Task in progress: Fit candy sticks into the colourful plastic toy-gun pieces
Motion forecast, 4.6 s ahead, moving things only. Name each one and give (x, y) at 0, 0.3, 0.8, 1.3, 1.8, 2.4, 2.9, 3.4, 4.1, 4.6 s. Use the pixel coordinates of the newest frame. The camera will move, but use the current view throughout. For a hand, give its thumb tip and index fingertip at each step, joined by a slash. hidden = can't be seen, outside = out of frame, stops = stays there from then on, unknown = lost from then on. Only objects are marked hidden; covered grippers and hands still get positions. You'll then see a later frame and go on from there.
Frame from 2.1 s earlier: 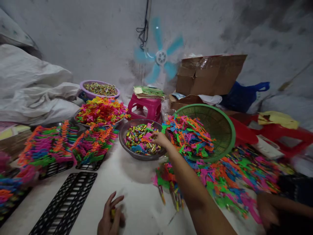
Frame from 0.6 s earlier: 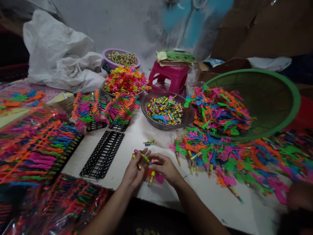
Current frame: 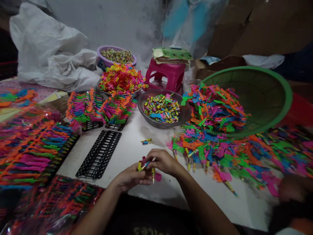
bunch of candy sticks: (142, 165) (139, 160) (131, 158) (137, 164) (145, 166) (131, 156) (135, 154) (133, 154) (128, 149) (138, 154)
pink toy gun: (157, 176) (157, 176) (152, 166) (154, 160) (164, 150) hidden hidden hidden hidden hidden
blue-tipped candy stick: (146, 143) (146, 143) (146, 143) (146, 143) (146, 143) (146, 146) (140, 151) hidden hidden hidden
yellow candy stick: (147, 140) (147, 140) (147, 140) (147, 140) (147, 140) (147, 140) (146, 138) (140, 153) hidden hidden
blue toy gun: (156, 116) (156, 116) (156, 116) (156, 116) (156, 116) (156, 116) (156, 116) (156, 116) (161, 120) (153, 149)
left hand: (148, 171)/(152, 168) (147, 164)/(148, 160) (139, 160)/(139, 159) (147, 164)/(146, 160) (152, 165)/(150, 161) (140, 156)/(139, 153) (142, 157)/(140, 154) (141, 157)/(141, 154) (137, 150)/(138, 142) (149, 155)/(149, 151)
right hand: (147, 165)/(144, 161) (145, 151)/(145, 145) (152, 171)/(158, 171) (151, 159)/(153, 168) (165, 155)/(165, 162) (148, 148)/(147, 147) (148, 145)/(145, 141) (143, 146)/(141, 145) (164, 121)/(159, 114) (155, 147)/(156, 139)

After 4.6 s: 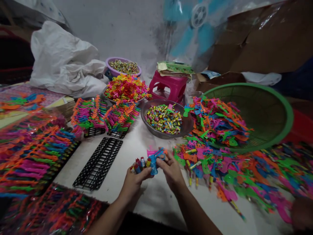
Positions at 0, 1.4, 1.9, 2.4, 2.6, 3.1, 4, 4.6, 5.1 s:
bunch of candy sticks: (139, 165) (135, 168) (136, 169) (137, 170) (137, 171) (133, 170) (139, 173) (143, 176) (145, 183)
blue toy gun: (155, 161) (213, 154) hidden hidden hidden hidden hidden hidden hidden
handful of colourful toy guns: hidden hidden (220, 110) (239, 101) (205, 113) (145, 161) stops
orange toy gun: hidden hidden hidden hidden hidden hidden hidden (170, 168) (162, 170)
left hand: (151, 167)/(150, 163) (145, 168)/(143, 167) unknown
right hand: (157, 159)/(158, 151) (214, 148)/(216, 150) (218, 117)/(224, 104) (242, 107)/(242, 98) (209, 119)/(206, 106) (159, 172)/(153, 157) (153, 169)/(152, 165) (161, 168)/(159, 177) (157, 171)/(154, 170)

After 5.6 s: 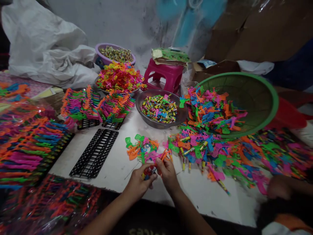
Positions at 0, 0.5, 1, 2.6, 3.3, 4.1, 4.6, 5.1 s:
bunch of candy sticks: (148, 172) (137, 163) (142, 160) (135, 164) (140, 163) (141, 166) (141, 166) (143, 168)
orange toy gun: (154, 144) (154, 143) (159, 148) hidden hidden hidden hidden hidden
blue toy gun: hidden hidden hidden (153, 154) (153, 163) (155, 159) (162, 155) (159, 158)
left hand: (157, 173)/(156, 166) (146, 161)/(145, 161) (150, 157)/(148, 156) (147, 163)/(145, 158) (149, 161)/(148, 158) (151, 163)/(148, 156) (151, 164)/(150, 160) (152, 165)/(153, 162)
right hand: (159, 156)/(159, 164) (157, 144)/(159, 140) (162, 148)/(162, 143) (202, 140)/(217, 137) (153, 150)/(156, 152) (156, 154)/(168, 141) (159, 152)/(157, 153) (155, 155)/(153, 157)

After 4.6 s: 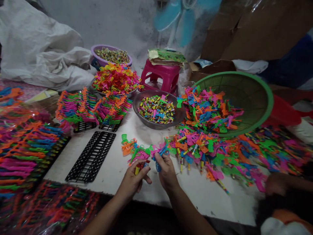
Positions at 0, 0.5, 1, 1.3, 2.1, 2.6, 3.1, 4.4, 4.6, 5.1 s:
bunch of candy sticks: (139, 169) (141, 171) (131, 165) (132, 167) (134, 168) (136, 168) (137, 167) (132, 165) (131, 165) (139, 166)
green toy gun: hidden hidden (149, 150) (147, 151) (150, 158) (153, 158) (154, 160) (208, 142) stops
green toy gun: hidden hidden hidden hidden hidden hidden (132, 155) (131, 154) (142, 155) (150, 154)
left hand: (149, 166)/(148, 162) (149, 167)/(151, 164) (142, 160)/(143, 157) (143, 162)/(141, 159) (142, 163)/(142, 160) (141, 159)/(143, 155) (145, 163)/(143, 161) (133, 160)/(132, 155) (137, 161)/(136, 161) (145, 162)/(149, 160)
right hand: (156, 153)/(154, 155) (152, 157)/(151, 159) (195, 137)/(192, 138) (148, 152)/(148, 149) (148, 159)/(152, 164) (152, 159)/(154, 167) (152, 160)/(153, 167) (200, 141)/(208, 142) (182, 144)/(182, 145) (147, 159)/(145, 167)

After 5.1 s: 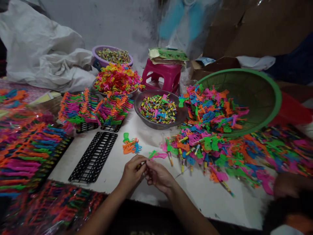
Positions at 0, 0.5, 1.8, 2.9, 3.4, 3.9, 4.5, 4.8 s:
bunch of candy sticks: (140, 166) hidden (144, 170) (145, 171) (151, 168) hidden hidden hidden
handful of colourful toy guns: (131, 145) (131, 145) (131, 145) (131, 145) (131, 145) (136, 145) (146, 151) (145, 152)
pink toy gun: (160, 155) (141, 153) (156, 155) (160, 158) (161, 154) hidden hidden hidden
handful of colourful toy guns: hidden hidden hidden hidden hidden hidden (216, 119) (241, 110)
right hand: (149, 160)/(147, 168) (150, 158)/(152, 153) (163, 151)/(164, 160) (155, 156)/(156, 163) (153, 159)/(154, 166) (243, 140)/(244, 147) (217, 120)/(215, 117) (237, 108)/(236, 103)

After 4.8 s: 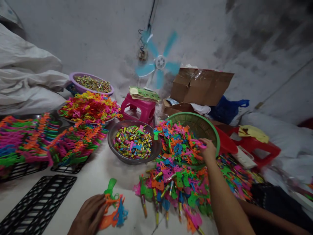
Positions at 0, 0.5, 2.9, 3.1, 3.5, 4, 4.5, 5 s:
handful of colourful toy guns: (200, 144) (110, 205) hidden (115, 193) stops
bunch of candy sticks: hidden hidden hidden (106, 218) (99, 233) (125, 222) outside outside
blue toy gun: hidden hidden hidden hidden outside outside (139, 229) (131, 228)
left hand: (105, 207)/(107, 198) (107, 214)/(104, 191) unknown
right hand: (197, 143)/(195, 139) (115, 202)/(106, 180) unknown

